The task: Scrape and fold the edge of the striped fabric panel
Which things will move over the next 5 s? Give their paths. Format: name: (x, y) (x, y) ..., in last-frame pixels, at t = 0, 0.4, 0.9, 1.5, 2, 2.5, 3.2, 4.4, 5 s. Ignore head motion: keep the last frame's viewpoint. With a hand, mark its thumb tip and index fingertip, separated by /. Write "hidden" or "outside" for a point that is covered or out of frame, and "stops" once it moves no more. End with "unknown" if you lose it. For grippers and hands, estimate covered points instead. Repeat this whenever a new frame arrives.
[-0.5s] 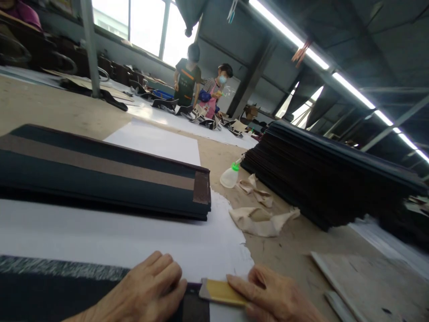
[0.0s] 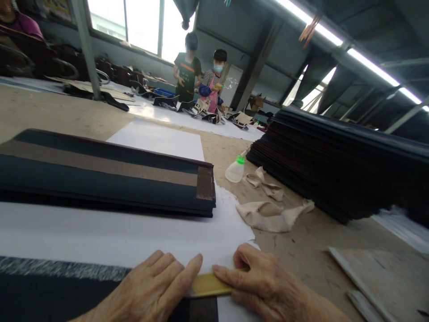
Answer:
yellow bamboo scraper: (220, 284) (217, 283) (215, 278) (203, 275) (191, 274) (194, 275) (180, 272) (172, 266) (167, 266)
dark striped fabric panel: (67, 304) (55, 308) (44, 317) outside outside outside outside outside outside
left hand: (176, 288)/(202, 263) (147, 276)/(174, 264) (118, 278)/(147, 286) (119, 283)/(148, 287) (124, 292)/(152, 284) (69, 276)/(111, 270) (52, 283)/(95, 275) (6, 271)/(41, 273) (5, 271)/(57, 266)
right hand: (236, 293)/(211, 273) (233, 290)/(210, 272) (224, 281)/(204, 267) (209, 276)/(189, 265) (197, 274)/(177, 262) (194, 271)/(175, 261) (170, 263)/(152, 257) (144, 255)/(132, 255) (138, 255)/(123, 254)

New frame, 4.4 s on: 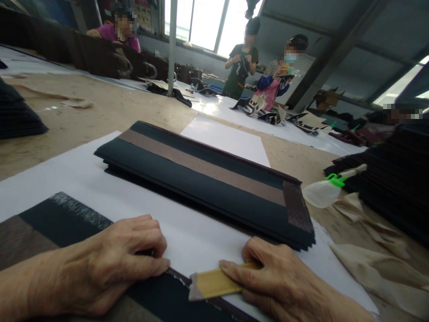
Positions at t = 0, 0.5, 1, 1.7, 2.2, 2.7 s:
yellow bamboo scraper: (227, 281) (219, 277) (217, 274) (208, 273) (203, 270) (188, 259)
dark striped fabric panel: (101, 291) (98, 291) (92, 289) (91, 290) (85, 285) (68, 283)
left hand: (138, 258)/(163, 275) (138, 258)/(173, 271) (139, 257)/(176, 270) (139, 256)/(174, 270) (125, 237)/(153, 230) (108, 234)/(124, 250)
right hand: (241, 287)/(222, 275) (234, 284)/(214, 272) (232, 279)/(211, 265) (225, 278)/(202, 256) (220, 274)/(198, 254) (201, 265)/(182, 244)

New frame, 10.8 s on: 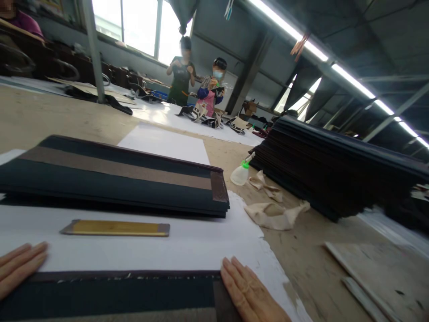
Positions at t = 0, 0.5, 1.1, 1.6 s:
dark striped fabric panel: (107, 306) outside outside outside
right hand: outside/(223, 274) (182, 267)/(172, 278) (145, 272)/(138, 270) (140, 267)/(130, 278)

